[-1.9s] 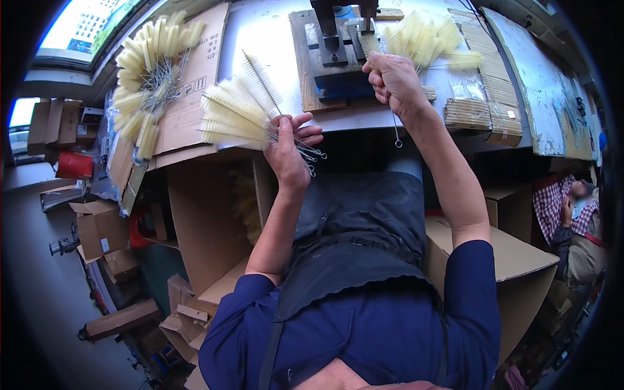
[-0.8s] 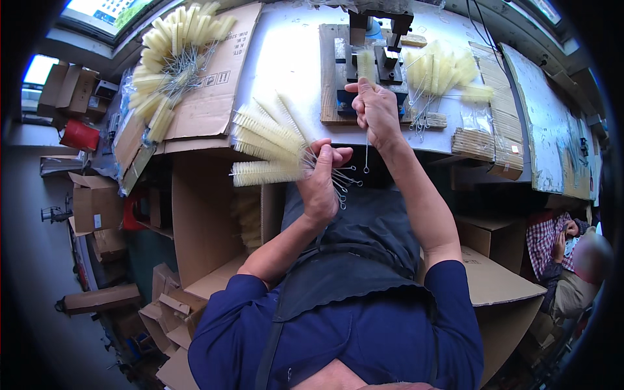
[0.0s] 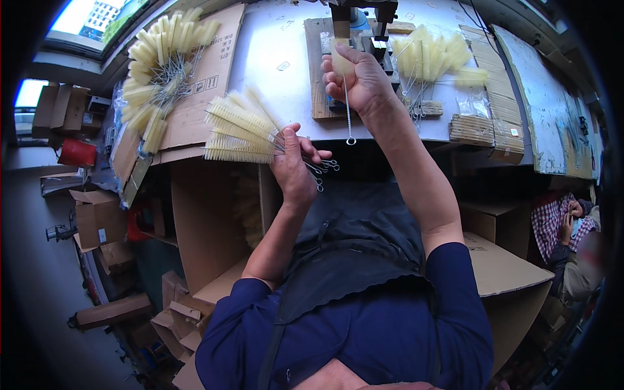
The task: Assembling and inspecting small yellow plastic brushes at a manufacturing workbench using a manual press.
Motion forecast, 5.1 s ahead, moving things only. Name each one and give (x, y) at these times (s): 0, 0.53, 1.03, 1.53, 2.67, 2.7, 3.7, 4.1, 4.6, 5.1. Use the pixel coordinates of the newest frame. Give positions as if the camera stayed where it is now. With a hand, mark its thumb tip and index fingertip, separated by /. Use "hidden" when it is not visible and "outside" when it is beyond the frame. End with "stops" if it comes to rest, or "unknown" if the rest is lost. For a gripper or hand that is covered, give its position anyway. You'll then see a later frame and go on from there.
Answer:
bunch of yellow brushes: (249, 130) (265, 114) (264, 113) (300, 104) (258, 133) (256, 133) (256, 121) (271, 114) (282, 102) (292, 105)
yellow wire-handled brush: (342, 60) (380, 64) (381, 60) hidden hidden hidden hidden hidden hidden hidden
yellow wire-handled brush: hidden hidden hidden hidden (344, 39) (342, 38) (334, 59) (381, 61) (384, 61) hidden
left hand: (287, 131)/(301, 127) (294, 127)/(311, 117) (302, 125)/(310, 113) (329, 129)/(342, 122) (303, 145)/(313, 139) (301, 144)/(312, 138) (298, 133)/(303, 124) (306, 133)/(308, 121) (303, 130)/(315, 132) (322, 126)/(326, 121)
right hand: (347, 43)/(328, 57) (382, 69)/(371, 83) (387, 62)/(376, 75) (393, 62)/(392, 60) (356, 51)/(339, 64) (358, 50)/(337, 64) (343, 65)/(333, 77) (390, 70)/(385, 80) (394, 66)/(389, 77) (391, 62)/(399, 59)

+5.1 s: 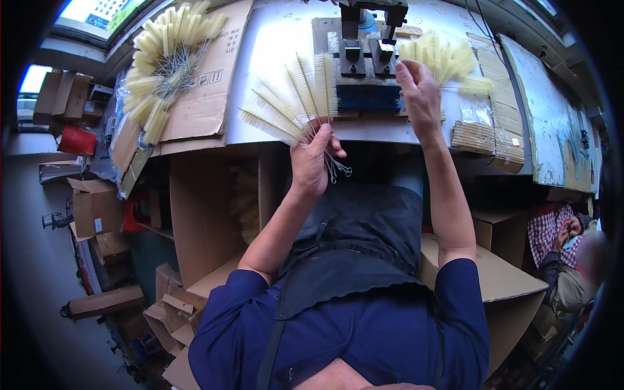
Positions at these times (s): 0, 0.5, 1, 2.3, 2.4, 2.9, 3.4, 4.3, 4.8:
bunch of yellow brushes: (297, 102) (261, 124) (260, 117) (286, 105) (296, 104) (269, 119) (265, 109) (282, 96) (304, 95)
yellow wire-handled brush: hidden (360, 61) (354, 61) (438, 51) hidden hidden hidden hidden hidden
yellow wire-handled brush: hidden hidden hidden hidden hidden (357, 61) (357, 63) (391, 64) hidden
left hand: (327, 125)/(331, 121) (301, 136)/(311, 129) (295, 129)/(307, 123) (326, 124)/(327, 114) (334, 124)/(336, 115) (310, 129)/(322, 123) (299, 122)/(313, 114) (312, 116)/(321, 109) (338, 125)/(333, 113)
right hand: (400, 65)/(407, 63) (358, 66)/(349, 74) (359, 41)/(338, 55) (433, 50)/(425, 55) (434, 52)/(432, 53) (358, 65)/(347, 80) (363, 42)/(337, 58) (393, 62)/(387, 74) (434, 50)/(442, 52)

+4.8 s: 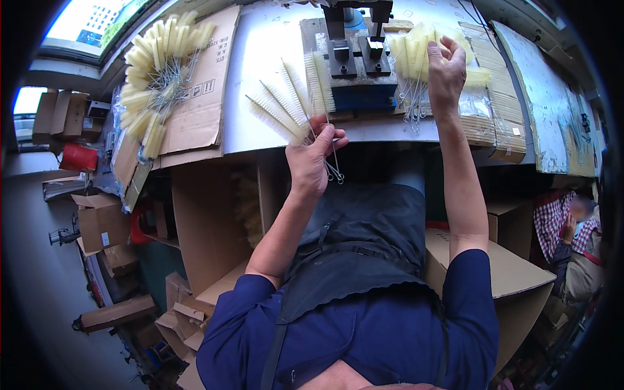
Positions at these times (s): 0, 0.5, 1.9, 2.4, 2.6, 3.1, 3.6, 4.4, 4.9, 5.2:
bunch of yellow brushes: (295, 100) (270, 109) (249, 91) (252, 93) (279, 88) (263, 110) (308, 117) (301, 84) (289, 95) (290, 94)
yellow wire-handled brush: hidden (318, 101) (238, 126) (238, 126) (235, 123) hidden hidden hidden hidden hidden
yellow wire-handled brush: hidden hidden hidden hidden hidden hidden (349, 81) (354, 120) (384, 63) (384, 62)
left hand: (332, 128)/(326, 116) (313, 123)/(324, 116) (268, 99)/(279, 104) (275, 106)/(274, 113) (276, 108)/(272, 110) (283, 126)/(283, 125) (333, 134)/(337, 127) (346, 109)/(349, 107) (317, 108)/(324, 100) (315, 111)/(325, 101)
right hand: (424, 43)/(433, 44) (341, 66)/(333, 79) (304, 102)/(301, 110) (328, 101)/(324, 106) (326, 105)/(322, 111) (314, 111)/(313, 115) (349, 88)/(339, 99) (360, 113)/(350, 130) (389, 70)/(385, 84) (388, 66)/(385, 80)

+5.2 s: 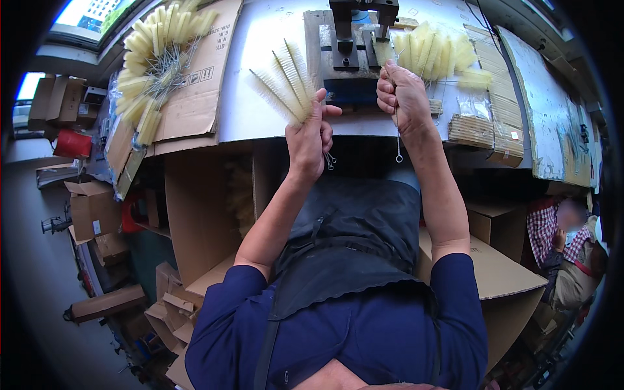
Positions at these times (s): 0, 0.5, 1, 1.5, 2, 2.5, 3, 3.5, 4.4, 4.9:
bunch of yellow brushes: (289, 86) (306, 88) (303, 101) (263, 110) (249, 103) (267, 99) (273, 102) (320, 93) hidden hidden
yellow wire-handled brush: (385, 58) (429, 41) hidden hidden hidden hidden hidden hidden hidden hidden
yellow wire-handled brush: hidden hidden (350, 64) (339, 35) (328, 59) (384, 59) (391, 59) hidden hidden hidden
yellow wire-handled brush: hidden hidden hidden hidden hidden hidden hidden hidden (336, 30) (328, 59)
left hand: (314, 104)/(323, 94) (328, 106)/(343, 104) (329, 115)/(347, 114) (299, 114)/(323, 110) (285, 111)/(295, 102) (303, 112)/(308, 102) (307, 112)/(310, 103) (338, 116)/(354, 116) (295, 116)/(320, 112) (291, 114)/(303, 108)
right hand: (389, 63)/(385, 77) (422, 44)/(425, 48) (341, 67)/(337, 79) (357, 37)/(330, 57) (330, 57)/(314, 71) (391, 59)/(377, 71) (398, 56)/(384, 71) (409, 57)/(411, 57) (363, 46)/(333, 62) (334, 59)/(317, 75)

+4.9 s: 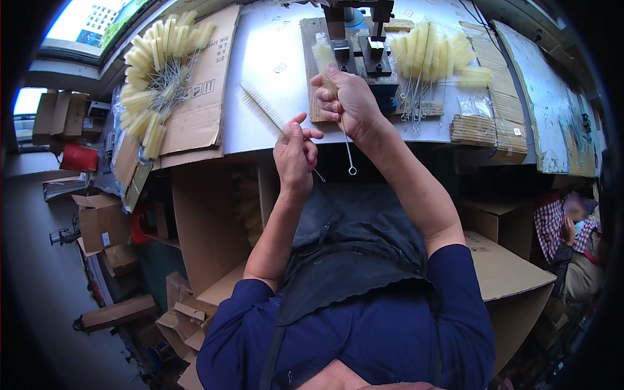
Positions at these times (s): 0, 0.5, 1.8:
yellow wire-handled brush: (327, 66) (382, 63) hidden
yellow wire-handled brush: (263, 110) (291, 103) (346, 66)
left hand: (293, 123)/(305, 116) (310, 124)/(318, 118) (326, 123)/(347, 126)
right hand: (332, 66)/(317, 83) (385, 63)/(375, 80) (342, 69)/(335, 85)

